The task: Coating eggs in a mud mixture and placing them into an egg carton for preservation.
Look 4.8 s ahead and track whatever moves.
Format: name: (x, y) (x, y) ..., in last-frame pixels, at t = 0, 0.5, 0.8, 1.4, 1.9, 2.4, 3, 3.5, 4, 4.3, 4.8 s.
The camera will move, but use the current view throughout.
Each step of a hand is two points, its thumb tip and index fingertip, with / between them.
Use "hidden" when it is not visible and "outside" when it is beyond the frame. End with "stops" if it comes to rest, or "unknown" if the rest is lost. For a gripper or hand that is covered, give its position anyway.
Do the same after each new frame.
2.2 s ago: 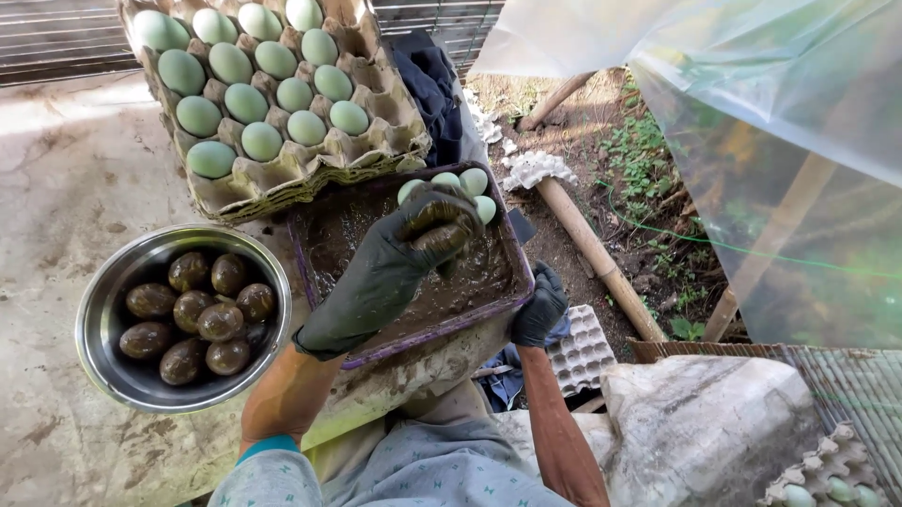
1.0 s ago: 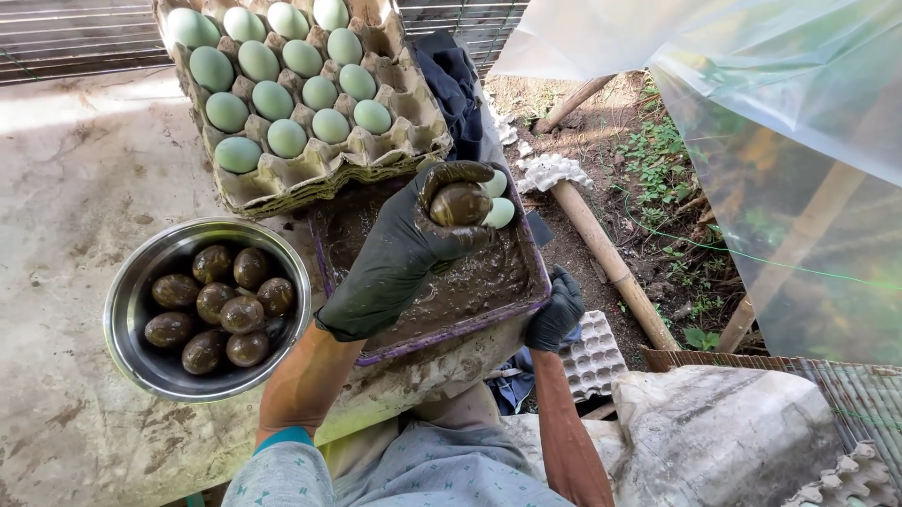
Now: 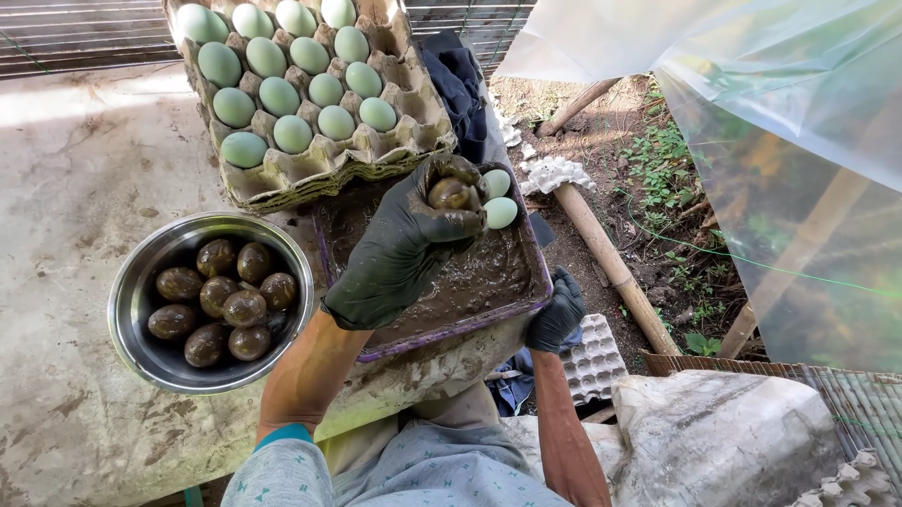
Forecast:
mud-coated egg: (452, 196) (449, 191) (464, 189) (457, 219) (468, 194) (456, 206) (465, 214) (475, 208) (471, 218) (471, 191) (456, 195)
left hand: (468, 204)/(477, 188) (489, 223)/(485, 154) (491, 223)/(477, 135) (445, 154)/(491, 189) (498, 209)/(516, 186) (468, 199)/(487, 162) (492, 206)/(500, 184) (503, 242)/(497, 158) (470, 173)/(494, 200) (490, 204)/(486, 157) (453, 172)/(469, 179)

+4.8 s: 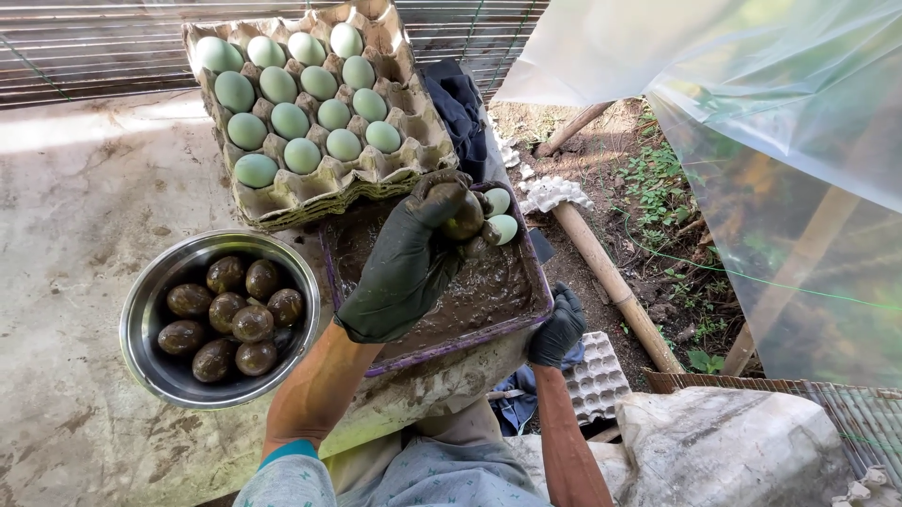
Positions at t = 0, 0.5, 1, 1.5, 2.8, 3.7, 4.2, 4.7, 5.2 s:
left hand: (456, 191)/(472, 197) (508, 229)/(493, 164) (497, 216)/(502, 217) (471, 198)/(478, 208) (497, 230)/(493, 199) (444, 187)/(478, 186) (479, 224)/(465, 169) (469, 227)/(457, 152) (427, 173)/(464, 203)

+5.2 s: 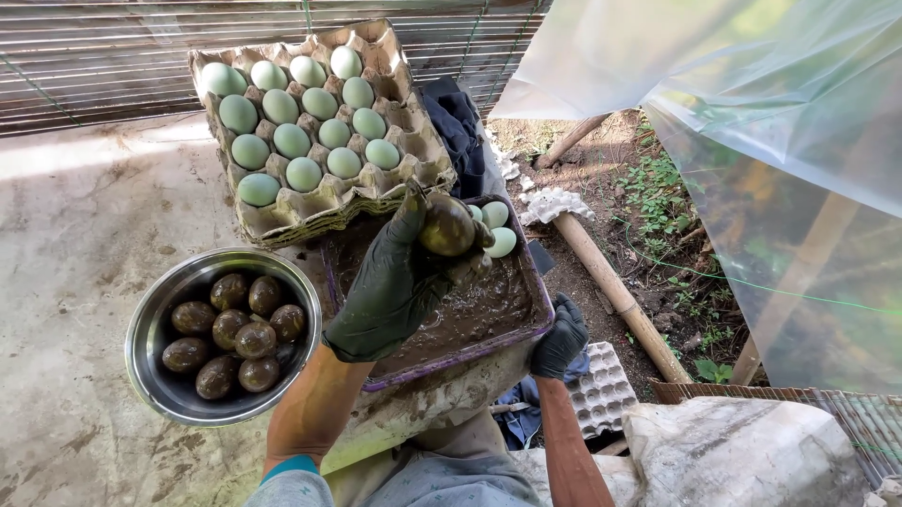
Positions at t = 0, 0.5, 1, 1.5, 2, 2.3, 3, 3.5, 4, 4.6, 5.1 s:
mud-coated egg: (445, 227) (445, 222) (446, 233) (447, 222) (441, 225) (442, 235) (443, 242) (460, 239) (443, 237) (446, 225) (452, 240)
left hand: (421, 189)/(459, 217) (470, 230)/(462, 195) (463, 225)/(466, 193) (466, 223)/(464, 181) (464, 226)/(461, 195) (466, 229)/(464, 212) (438, 202)/(462, 202) (502, 267)/(487, 200) (423, 196)/(462, 223) (466, 227)/(467, 192) (472, 250)/(468, 206)

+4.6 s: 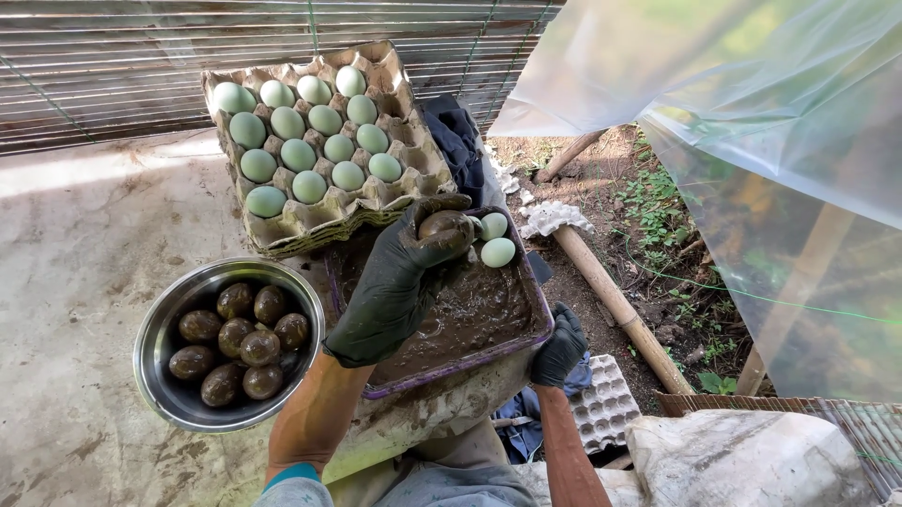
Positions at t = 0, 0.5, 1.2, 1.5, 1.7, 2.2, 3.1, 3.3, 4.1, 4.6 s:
mud-coated egg: (445, 231) (451, 245) (433, 224) (436, 235) (434, 227) (433, 239) (435, 237) (428, 250) (452, 245) (444, 262)
left hand: (464, 232)/(466, 200) (470, 255)/(466, 214) (405, 202)/(441, 216) (423, 197)/(440, 212) (446, 208)/(451, 193) (450, 227)/(456, 211) (474, 251)/(451, 192) (466, 252)/(458, 224) (490, 268)/(472, 197) (436, 218)/(466, 236)

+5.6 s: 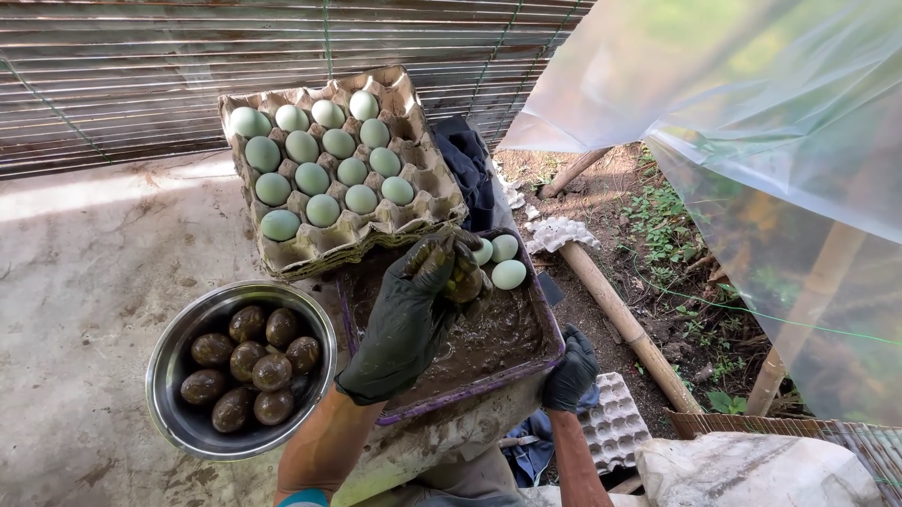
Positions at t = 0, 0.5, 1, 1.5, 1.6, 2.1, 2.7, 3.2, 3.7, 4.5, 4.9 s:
mud-coated egg: (459, 277) (449, 274) (459, 262) (455, 280) (456, 278) (462, 267) (460, 269) (445, 270) (439, 252) (432, 264) (427, 251)
left hand: (456, 252)/(475, 251) (468, 265)/(471, 243) (490, 271)/(470, 212) (472, 259)/(485, 259) (472, 245)/(483, 232) (489, 281)/(476, 231) (484, 276)/(465, 216) (422, 240)/(466, 246) (454, 250)/(435, 206) (410, 231)/(428, 230) (450, 253)/(429, 217)

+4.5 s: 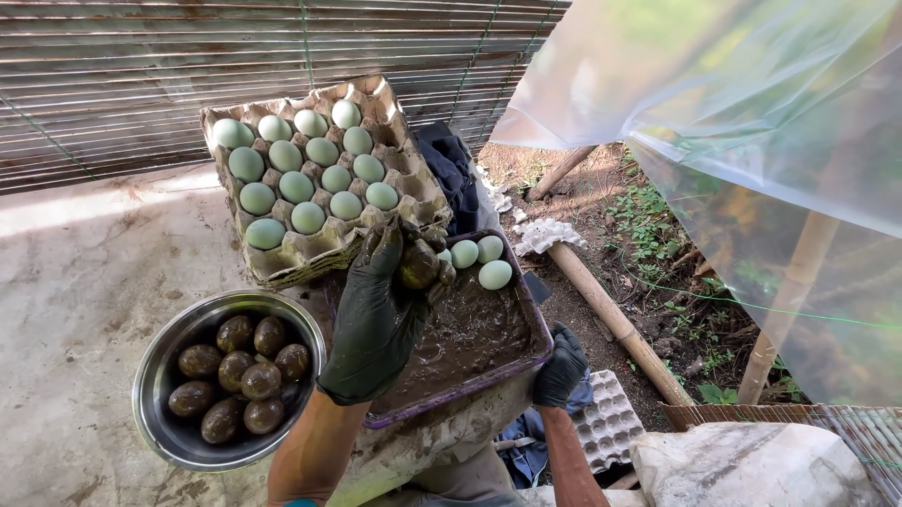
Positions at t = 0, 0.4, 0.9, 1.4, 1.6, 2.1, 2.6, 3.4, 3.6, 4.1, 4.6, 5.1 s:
mud-coated egg: (416, 263) (411, 251) (406, 259) (421, 259) (427, 259) (428, 283) (437, 263) (431, 277) (387, 294) (196, 324) (204, 324) (204, 316)
left hand: (393, 232)/(411, 230) (433, 252)/(413, 218) (431, 254)/(419, 238) (457, 264)/(442, 226) (472, 274)/(439, 213) (427, 248)/(451, 264) (464, 277)/(454, 227) (454, 272)/(454, 238) (368, 260)/(389, 240) (231, 325)/(186, 302) (235, 315)/(200, 298) (225, 324)/(192, 298)

